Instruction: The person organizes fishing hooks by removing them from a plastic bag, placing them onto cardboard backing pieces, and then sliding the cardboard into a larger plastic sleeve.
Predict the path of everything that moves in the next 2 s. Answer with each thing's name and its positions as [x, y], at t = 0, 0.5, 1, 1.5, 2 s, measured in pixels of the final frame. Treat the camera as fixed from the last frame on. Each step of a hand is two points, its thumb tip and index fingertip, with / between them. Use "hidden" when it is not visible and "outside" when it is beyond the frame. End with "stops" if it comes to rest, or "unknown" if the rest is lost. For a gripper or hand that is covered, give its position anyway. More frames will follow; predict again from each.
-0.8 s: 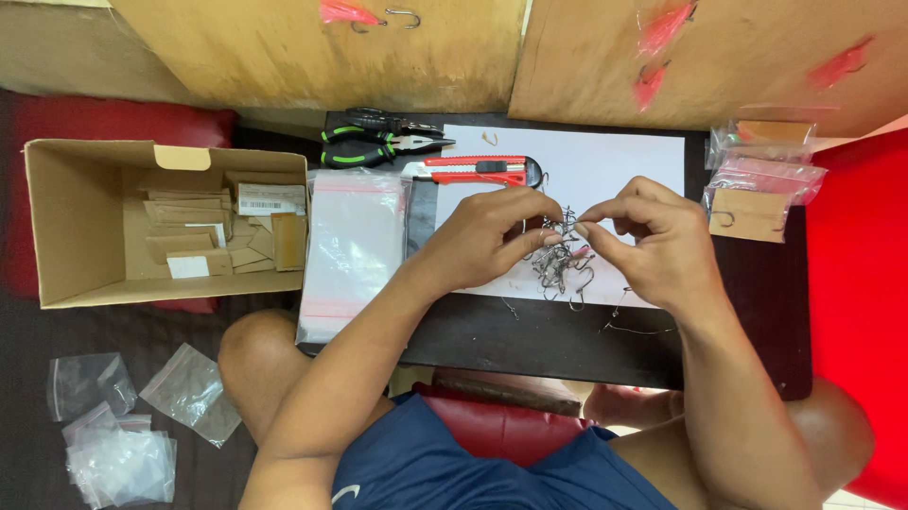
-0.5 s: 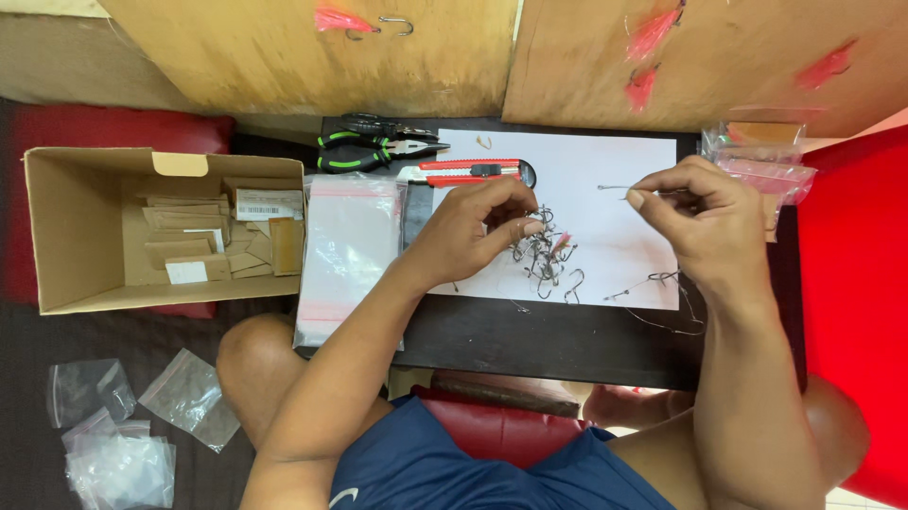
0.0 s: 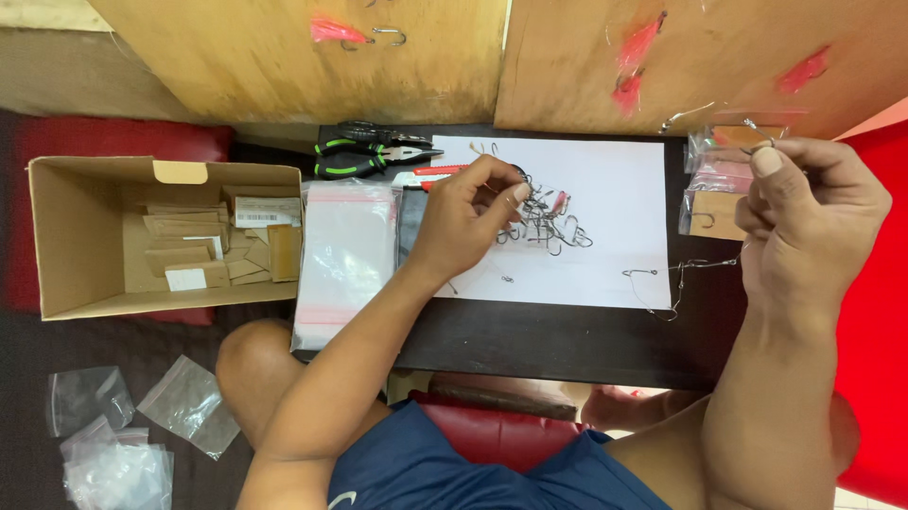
tangled bunch of fishing hooks: [541, 221] [593, 162] [585, 180] stops
fishing hook rig on thin line: [741, 147] [707, 143] [620, 177] [608, 183] [563, 216]
left hand: [523, 190]/[516, 194] [574, 197]/[592, 180] [535, 245]/[551, 160] [547, 255]/[536, 189] [495, 212]/[503, 217]
right hand: [763, 147]/[773, 156] [723, 153]/[722, 147] [630, 186]/[637, 171] [615, 182]/[619, 172] [586, 225]/[586, 216]

